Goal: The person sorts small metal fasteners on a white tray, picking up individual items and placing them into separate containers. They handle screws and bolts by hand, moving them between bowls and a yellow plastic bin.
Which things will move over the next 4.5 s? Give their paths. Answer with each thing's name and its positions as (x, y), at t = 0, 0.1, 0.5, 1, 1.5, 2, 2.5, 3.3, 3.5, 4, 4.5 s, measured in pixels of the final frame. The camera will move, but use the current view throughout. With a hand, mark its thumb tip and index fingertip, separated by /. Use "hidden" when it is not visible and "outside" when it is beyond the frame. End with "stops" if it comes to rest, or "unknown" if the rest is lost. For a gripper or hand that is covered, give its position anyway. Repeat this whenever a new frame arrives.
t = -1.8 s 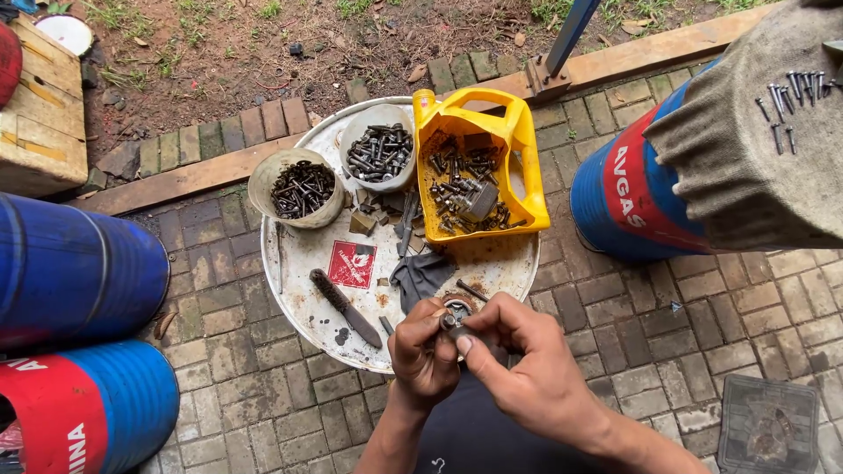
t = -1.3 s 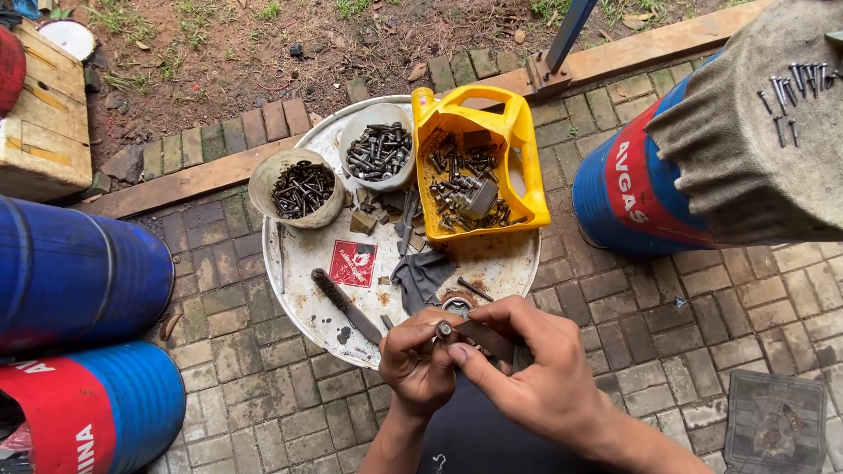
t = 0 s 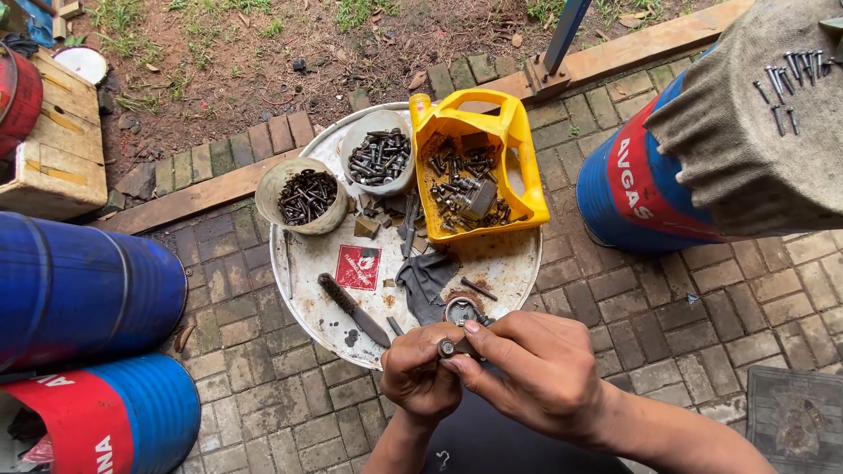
steel bolt: (445, 349) (448, 349) (444, 352) (445, 342) (440, 346) (436, 343) (427, 338) (366, 397) (328, 389) (283, 381) (294, 380)
gray cloth strip: (468, 348) (467, 350) (467, 349) (471, 343) (461, 346) (457, 344) (440, 346) (373, 397) (360, 391) (313, 390) (290, 379)
left hand: (454, 358)/(437, 351) (456, 364)/(435, 352) (453, 362)/(436, 355) (453, 351)/(435, 346) (445, 357)/(427, 349) (440, 356)/(423, 344) (430, 351)/(413, 340) (359, 402)/(373, 402) (324, 392)/(335, 397) (277, 385)/(292, 387) (287, 382)/(295, 387)
right hand: (456, 356)/(471, 330) (455, 360)/(467, 338) (453, 362)/(470, 329) (455, 357)/(475, 324) (448, 360)/(465, 324) (441, 357)/(460, 326) (424, 354)/(441, 338) (358, 412)/(370, 382) (348, 402)/(342, 372) (302, 401)/(292, 361) (283, 392)/(286, 354)

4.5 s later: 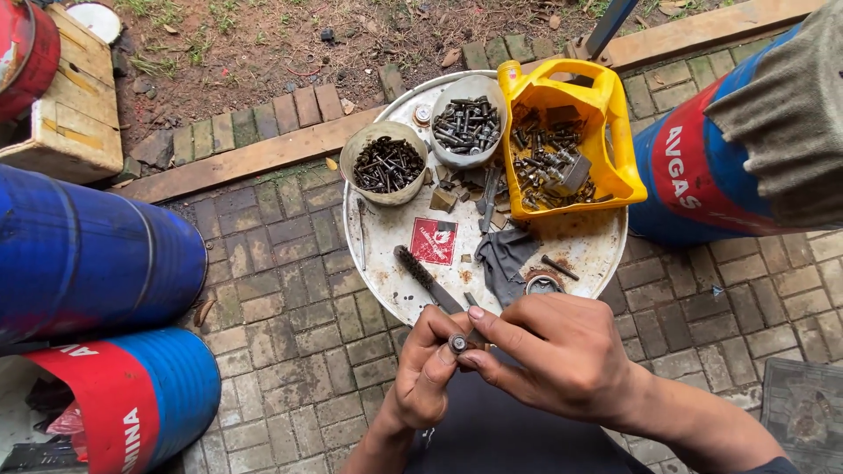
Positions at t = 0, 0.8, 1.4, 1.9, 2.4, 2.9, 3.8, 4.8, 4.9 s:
steel bolt: (458, 344) (496, 341) (498, 336) (495, 332) (492, 325) (496, 312) (496, 323) stops
gray cloth strip: (479, 340) (525, 335) (522, 331) (521, 326) (520, 320) (520, 305) (526, 317) stops
left hand: (455, 345)/(456, 352) (494, 344)/(494, 345) (493, 338)/(489, 342) (489, 334)/(488, 338) (487, 328)/(486, 332) (492, 324)/(493, 310) (495, 330)/(493, 321) stops
right hand: (468, 354)/(477, 314) (514, 347)/(528, 305) (518, 344)/(527, 310) (514, 342)/(521, 299) (512, 332)/(522, 294) (499, 324)/(520, 280) (512, 337)/(530, 289) stops

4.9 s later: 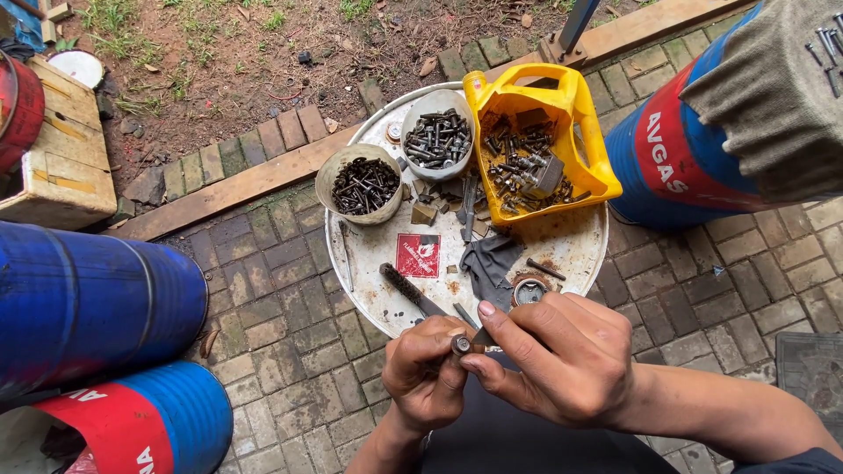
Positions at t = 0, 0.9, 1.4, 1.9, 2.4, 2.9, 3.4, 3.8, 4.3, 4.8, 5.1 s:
steel bolt: (461, 345) (463, 353) (463, 349) (460, 344) (455, 345) (460, 350) (459, 353) (460, 352) (461, 350) (460, 373) (455, 384)
gray cloth strip: (483, 338) (484, 349) (487, 340) (481, 344) (480, 340) (484, 342) (485, 346) (487, 354) (487, 352) (502, 361) (484, 377)
left hand: (461, 354)/(454, 345) (469, 355)/(463, 353) (466, 367)/(455, 352) (465, 362)/(455, 348) (459, 362)/(448, 350) (463, 370)/(452, 353) (462, 371)/(452, 354) (463, 372)/(452, 354) (466, 369)/(454, 351) (464, 371)/(464, 370) (452, 384)/(460, 384)
right hand: (472, 361)/(485, 312) (489, 357)/(483, 319) (473, 367)/(487, 310) (475, 364)/(483, 316) (470, 367)/(482, 309) (473, 373)/(489, 312) (470, 379)/(491, 320) (468, 382)/(488, 324) (470, 380)/(488, 324) (492, 386)/(488, 327) (500, 387)/(480, 350)

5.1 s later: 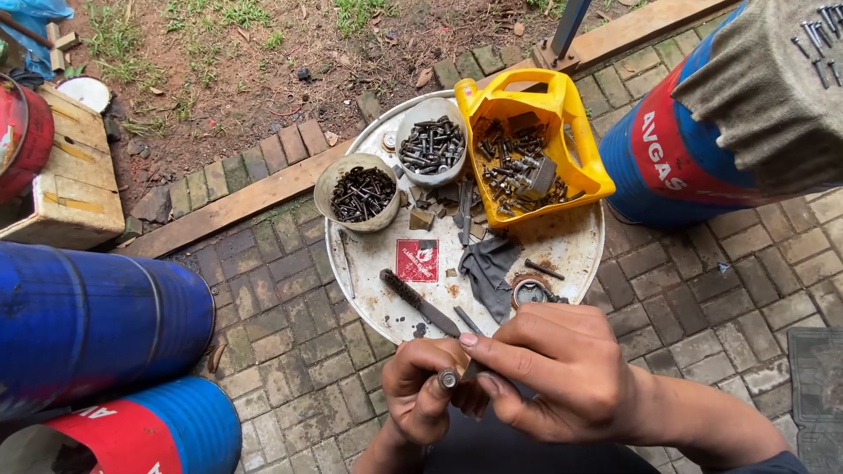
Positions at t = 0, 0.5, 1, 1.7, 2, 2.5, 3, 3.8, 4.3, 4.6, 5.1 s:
gray cloth strip: (473, 369) (470, 364) (473, 366) (478, 369) (478, 373) (478, 377) (477, 383) (477, 377) (474, 384) stops
right hand: (488, 378)/(468, 342) (468, 378)/(464, 333) (467, 388)/(474, 337) (466, 391)/(484, 343) (465, 395)/(483, 342) (462, 398)/(482, 349) (466, 402)/(482, 358) (470, 399)/(481, 346) (466, 399)/(484, 361) (465, 411)/(481, 354) (471, 410)/(480, 355)

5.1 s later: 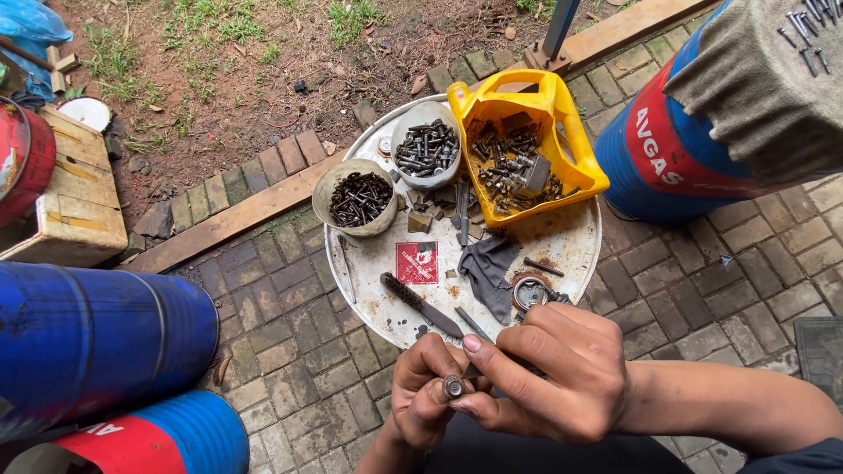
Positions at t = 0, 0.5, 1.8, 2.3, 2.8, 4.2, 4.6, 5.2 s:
steel bolt: (453, 387) (452, 378) (457, 383) (451, 374) (453, 372) (455, 363) (455, 359) (449, 358)
gray cloth strip: (473, 377) (472, 373) (477, 377) (474, 367) (474, 360) (473, 353) stops
left hand: (448, 386)/(453, 390) (449, 374)/(450, 381) (449, 385)/(453, 382) (447, 380)/(452, 371) (449, 376)/(452, 368) (451, 368)/(457, 363) (454, 360)/(457, 362) (446, 363)/(450, 360)
right hand: (469, 400)/(476, 346) (465, 393)/(473, 344) (470, 400)/(481, 348) (463, 395)/(477, 338) (466, 390)/(478, 331) (463, 385)/(478, 326) (459, 374)/(481, 324) (456, 377)/(475, 320)

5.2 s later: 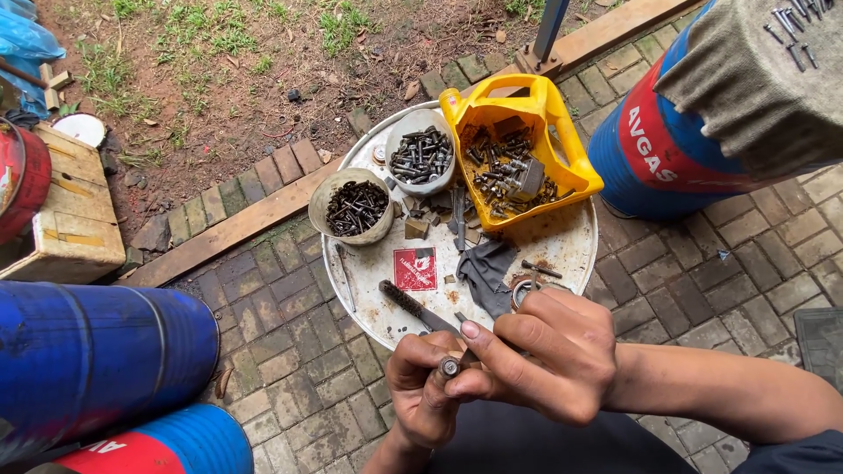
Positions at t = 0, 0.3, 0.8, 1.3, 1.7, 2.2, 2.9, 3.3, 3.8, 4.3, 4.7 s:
steel bolt: (449, 367) (456, 368) (462, 362) (504, 335) (591, 343) (624, 328) (599, 321) (596, 311) (594, 309) (597, 311) (602, 311)
gray cloth strip: (469, 358) (473, 358) (536, 322) (546, 330) (601, 313) (645, 321) (623, 311) (617, 305) stops
left hand: (446, 373)/(450, 369) (450, 375)/(454, 373) (463, 361)/(467, 368) (501, 334)/(521, 342) (596, 339)/(596, 354) (630, 327)/(625, 342) (604, 323)/(600, 337) (604, 309)/(597, 327) (601, 305)/(595, 324) (603, 310)/(596, 325) (608, 308)/(601, 322)
right hand: (456, 388)/(473, 329) (458, 391)/(483, 334) (530, 348)/(510, 287) (526, 278)/(526, 288) (622, 324)/(607, 308) (653, 329)/(650, 307) (631, 316)/(630, 304) (629, 311)/(628, 297) stops

